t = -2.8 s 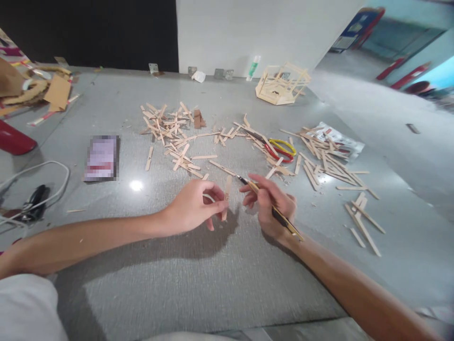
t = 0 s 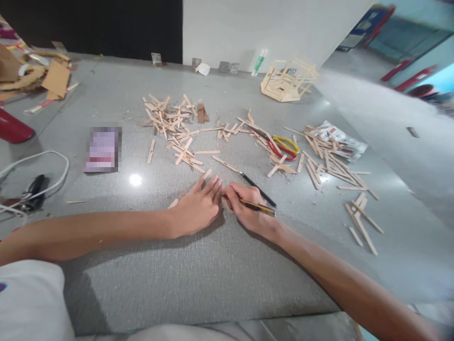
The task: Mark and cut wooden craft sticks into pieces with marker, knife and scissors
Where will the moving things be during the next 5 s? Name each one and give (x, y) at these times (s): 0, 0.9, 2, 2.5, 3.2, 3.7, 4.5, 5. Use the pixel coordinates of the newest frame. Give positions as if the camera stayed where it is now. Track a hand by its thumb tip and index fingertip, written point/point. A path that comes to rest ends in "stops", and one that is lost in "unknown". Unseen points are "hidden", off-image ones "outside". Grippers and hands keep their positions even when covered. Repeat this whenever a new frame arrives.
black and gold craft knife: (254, 206) (260, 205) (266, 204) (260, 205) stops
right hand: (225, 188)/(236, 203) (230, 185)/(238, 206) (236, 184)/(237, 206) (231, 185)/(238, 206) (228, 190)/(237, 207) (231, 188)/(238, 208) (230, 188)/(238, 209) (227, 188)/(238, 207)

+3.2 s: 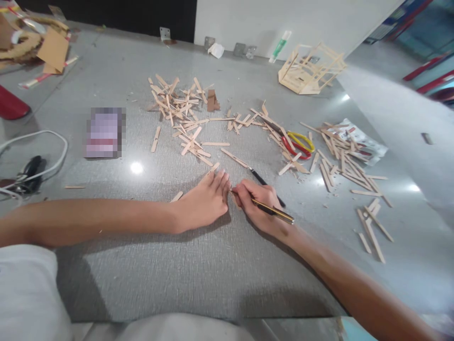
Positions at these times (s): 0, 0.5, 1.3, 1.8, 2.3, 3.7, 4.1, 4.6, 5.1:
black and gold craft knife: (267, 208) (272, 204) (272, 206) (269, 205) (273, 205) (288, 194) (290, 195) (281, 194) (277, 197)
left hand: (220, 201)/(227, 185) (219, 201)/(227, 185) (221, 201)/(228, 184) (219, 201)/(228, 183) (218, 199)/(227, 184) (204, 210)/(230, 200) (224, 210)/(240, 195) (225, 211)/(238, 199) (224, 213)/(240, 201)
right hand: (236, 186)/(244, 203) (240, 183)/(245, 205) (240, 184)/(245, 206) (236, 183)/(245, 204) (241, 183)/(246, 205) (269, 168)/(255, 182) (258, 170)/(257, 187) (248, 173)/(253, 193) (244, 176)/(250, 195)

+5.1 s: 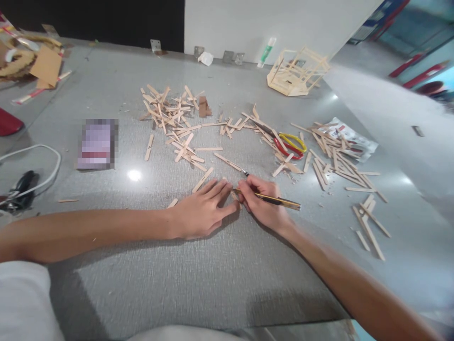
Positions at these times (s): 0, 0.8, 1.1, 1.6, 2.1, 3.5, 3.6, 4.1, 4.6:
black and gold craft knife: (271, 200) (266, 201) (270, 197) (282, 196) (271, 200) (267, 190) stops
right hand: (238, 180)/(245, 199) (237, 181)/(248, 200) (238, 180)/(247, 202) (259, 173)/(248, 194) (245, 179)/(244, 199) (240, 179)/(240, 176) (244, 178)/(245, 170) (270, 170)/(255, 187) (267, 174)/(253, 190)

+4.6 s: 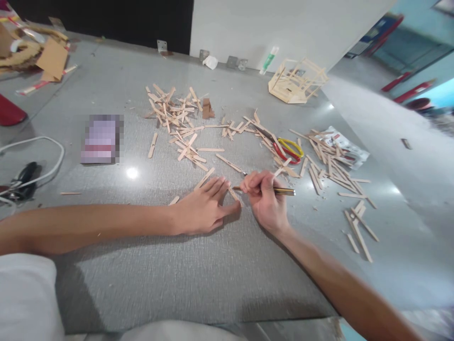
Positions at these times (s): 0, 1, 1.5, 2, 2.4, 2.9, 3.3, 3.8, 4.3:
black and gold craft knife: (268, 190) (269, 197) (270, 199) (264, 187) (263, 185) (255, 181) (252, 181) (252, 176) (252, 176)
right hand: (267, 175)/(253, 191) (262, 182)/(252, 198) (266, 182)/(256, 199) (274, 158)/(262, 180) (263, 171)/(272, 169) (256, 171)/(261, 175) (252, 169)/(254, 174) (241, 186)/(233, 184) (242, 186)/(236, 190)

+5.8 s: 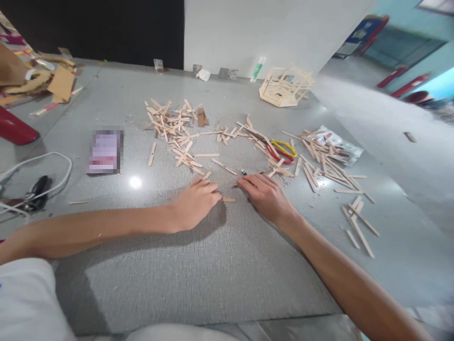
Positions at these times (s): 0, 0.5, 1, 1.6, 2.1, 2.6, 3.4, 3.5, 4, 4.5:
black and gold craft knife: (253, 180) (253, 180) (253, 180) (253, 180) (253, 180) (256, 184) (261, 192) (258, 196) (248, 211) (248, 209)
wooden craft stick: (226, 200) (225, 207) (219, 218) (214, 214) (216, 211) (251, 181) (221, 199) (223, 208) (220, 205) (219, 201)
left hand: (207, 198)/(211, 205) (194, 208)/(207, 212) (211, 209)/(208, 211) (194, 190)/(199, 197) (197, 201)/(203, 209) (237, 190)/(237, 189) (215, 197)/(214, 205) (216, 200)/(214, 209) (218, 202)/(214, 210) (216, 199)/(213, 207)
right hand: (248, 185)/(236, 185) (248, 185)/(236, 185) (247, 185)/(236, 185) (248, 186)/(236, 186) (248, 186)/(237, 186) (247, 186)/(238, 189) (250, 188)/(242, 187) (245, 196)/(239, 197) (242, 208)/(228, 207) (237, 205)/(227, 201)

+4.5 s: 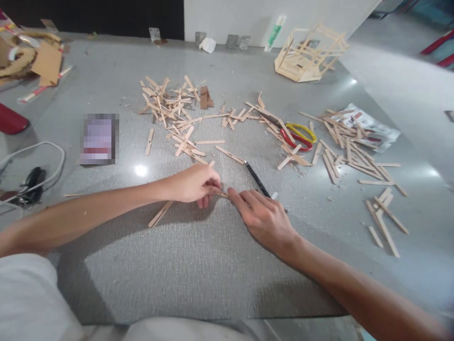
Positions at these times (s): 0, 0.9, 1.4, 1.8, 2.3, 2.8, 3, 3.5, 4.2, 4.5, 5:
right hand: (243, 198)/(232, 194) (240, 197)/(232, 193) (238, 197)/(231, 192) (243, 197)/(240, 201) (238, 197)/(237, 194) (243, 196)/(237, 195) (241, 195)/(237, 195) (241, 196)/(233, 191) stops

